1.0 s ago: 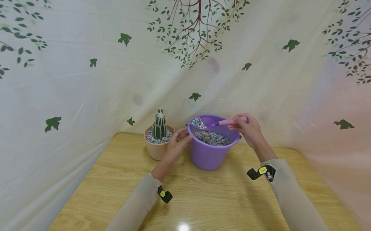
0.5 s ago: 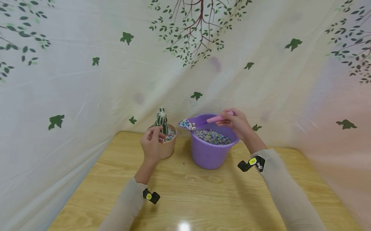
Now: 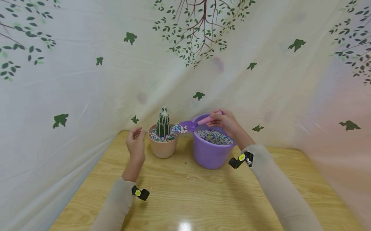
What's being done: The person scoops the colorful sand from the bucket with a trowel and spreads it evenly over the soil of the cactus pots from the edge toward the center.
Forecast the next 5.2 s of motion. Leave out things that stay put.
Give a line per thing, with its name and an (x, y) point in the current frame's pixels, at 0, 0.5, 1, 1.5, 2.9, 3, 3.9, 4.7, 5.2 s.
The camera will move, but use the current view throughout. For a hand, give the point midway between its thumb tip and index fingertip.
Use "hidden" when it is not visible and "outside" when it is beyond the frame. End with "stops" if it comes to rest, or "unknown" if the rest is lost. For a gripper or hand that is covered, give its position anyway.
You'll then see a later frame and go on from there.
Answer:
purple trowel with pink handle: (196, 124) (192, 124) (190, 124) (188, 126) (188, 124) (188, 125) (188, 125) (190, 127) (190, 126)
left hand: (144, 129) (151, 135) (149, 133) (151, 135) (149, 131) stops
right hand: (211, 114) (206, 112) (203, 111) (199, 111) (196, 111) (196, 111) (196, 109) (200, 110) (203, 112)

